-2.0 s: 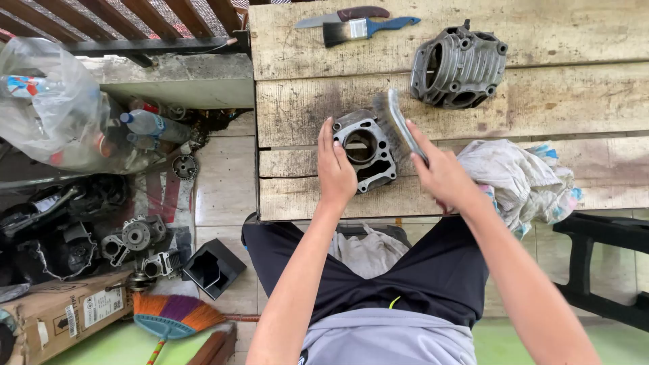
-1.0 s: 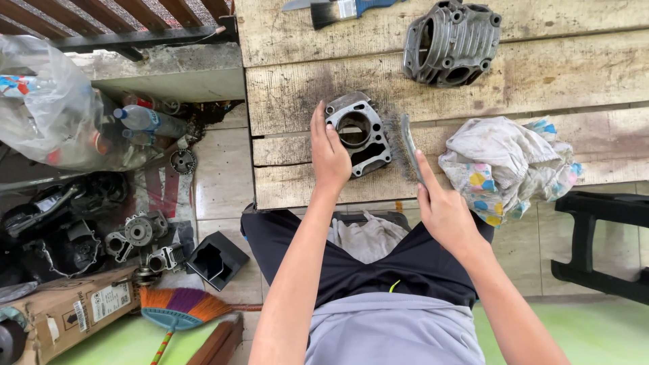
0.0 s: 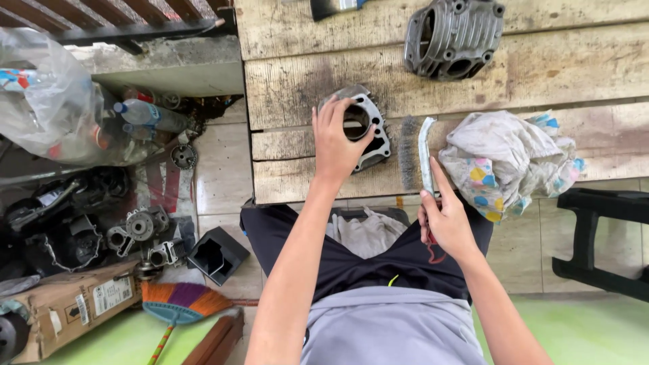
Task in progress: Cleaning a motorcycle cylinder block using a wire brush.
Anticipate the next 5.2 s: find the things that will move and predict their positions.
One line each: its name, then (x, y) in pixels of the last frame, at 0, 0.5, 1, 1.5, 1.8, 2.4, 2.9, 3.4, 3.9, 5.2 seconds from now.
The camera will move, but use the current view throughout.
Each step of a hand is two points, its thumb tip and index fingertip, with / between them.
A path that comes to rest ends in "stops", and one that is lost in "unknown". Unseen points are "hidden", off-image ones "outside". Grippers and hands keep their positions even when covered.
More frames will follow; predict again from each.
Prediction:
wire brush with red handle: (428, 184) (433, 183) (420, 175) (399, 117) (384, 103) (423, 177) (413, 160) (384, 95) (417, 166) (401, 109)
left hand: (375, 126)/(353, 99) (358, 132)/(335, 110) (370, 124)/(353, 100) (373, 127)/(355, 102) (374, 127)/(352, 99) (378, 128)/(348, 98) (376, 131)/(349, 103) (372, 128)/(350, 102) (375, 130)/(349, 104) (380, 130)/(351, 102)
right hand: (427, 194)/(430, 160) (431, 194)/(434, 160) (424, 192)/(419, 156) (400, 133)/(391, 97) (389, 120)/(377, 83) (420, 190)/(422, 155) (415, 177)/(408, 139) (392, 109)/(373, 80) (419, 185)/(411, 148) (410, 120)/(400, 84)

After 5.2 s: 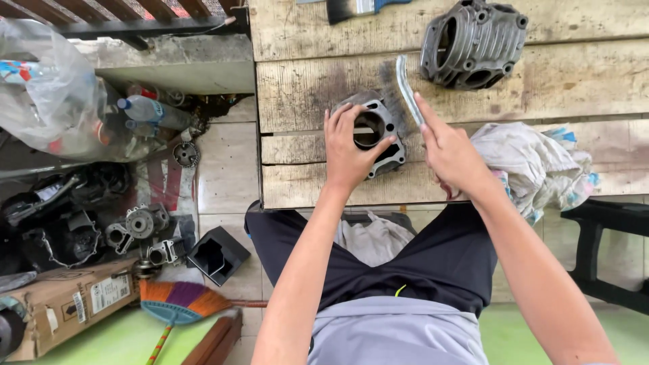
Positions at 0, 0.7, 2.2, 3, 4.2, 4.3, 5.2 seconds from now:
wire brush with red handle: (418, 118) (433, 185) (434, 187) (408, 99) (430, 186) (429, 178) (428, 161)
right hand: (426, 129)/(417, 92) (442, 199)/(430, 166) (438, 199)/(431, 167) (412, 105)/(402, 72) (434, 197)/(427, 164) (430, 189)/(422, 155) (428, 173)/(421, 136)

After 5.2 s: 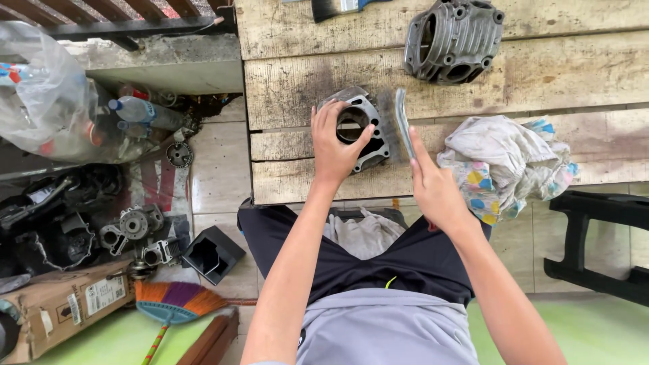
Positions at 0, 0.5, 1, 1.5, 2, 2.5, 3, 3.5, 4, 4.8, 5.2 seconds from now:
wire brush with red handle: (411, 152) (421, 171) (388, 100) (406, 124) (422, 179) (404, 121) (390, 112) (421, 177) (405, 127) (412, 161) (422, 178)
right hand: (411, 163)/(404, 128) (425, 185)/(416, 153) (394, 107)/(379, 74) (406, 138)/(399, 102) (428, 193)/(418, 160) (406, 131)/(394, 98) (401, 123)/(386, 91) (429, 189)/(419, 157) (409, 137)/(395, 106) (414, 175)/(403, 142) (428, 189)/(417, 156)

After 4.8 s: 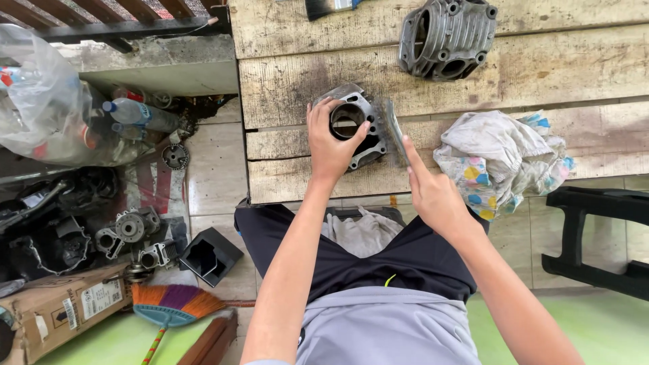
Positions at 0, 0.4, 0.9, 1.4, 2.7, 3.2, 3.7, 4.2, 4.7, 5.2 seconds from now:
wire brush with red handle: (407, 157) (417, 174) (383, 102) (406, 155) (368, 82) (410, 135) (417, 171) (369, 87) (406, 132) (414, 177)
right hand: (409, 171)/(397, 138) (423, 185)/(412, 152) (387, 109)/(372, 76) (409, 169)/(397, 135) (370, 84)/(356, 55) (416, 141)/(402, 114) (423, 182)/(414, 151) (373, 93)/(354, 69) (409, 144)/(398, 110) (420, 188)/(410, 155)

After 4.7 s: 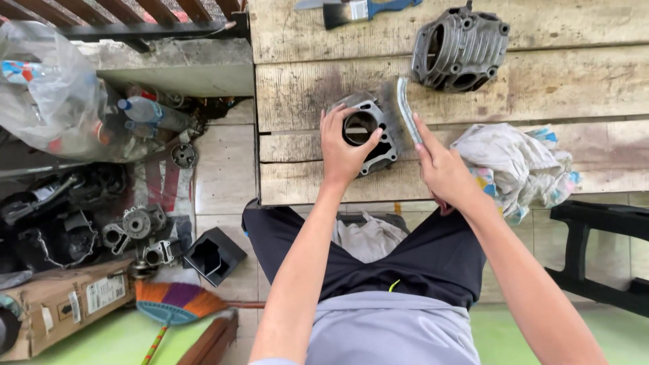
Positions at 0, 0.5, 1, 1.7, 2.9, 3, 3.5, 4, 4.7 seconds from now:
wire brush with red handle: (417, 139) (423, 182) (407, 127) (417, 159) (389, 105) (390, 111) (419, 176) (413, 155) (405, 136)
right hand: (419, 150)/(409, 117) (429, 194)/(420, 161) (404, 132)/(392, 101) (419, 170)/(408, 137) (395, 113)/(380, 85) (398, 123)/(383, 94) (424, 194)/(412, 160) (413, 168)/(405, 136) (411, 148)/(396, 117)

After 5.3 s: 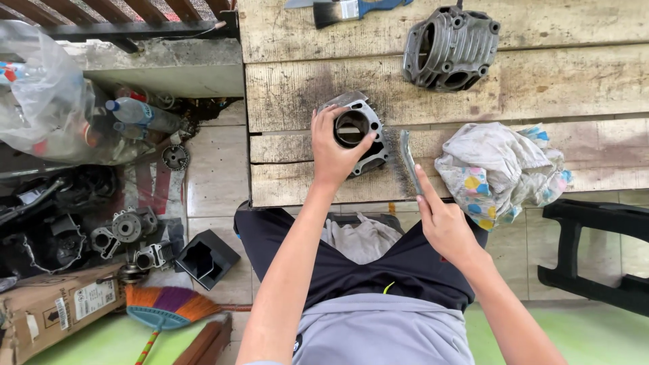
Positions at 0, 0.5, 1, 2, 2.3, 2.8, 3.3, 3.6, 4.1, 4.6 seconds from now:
wire brush with red handle: (418, 188) (389, 112) (409, 149) (388, 104) (399, 117) (423, 176) (416, 161) (388, 104) (417, 157) (424, 187)
right hand: (421, 199)/(414, 166) (390, 122)/(377, 91) (411, 160)/(398, 128) (391, 110)/(381, 77) (396, 130)/(388, 91) (425, 187)/(415, 156) (416, 171)/(406, 137) (393, 114)/(380, 81) (414, 167)/(407, 131) (427, 199)/(417, 164)

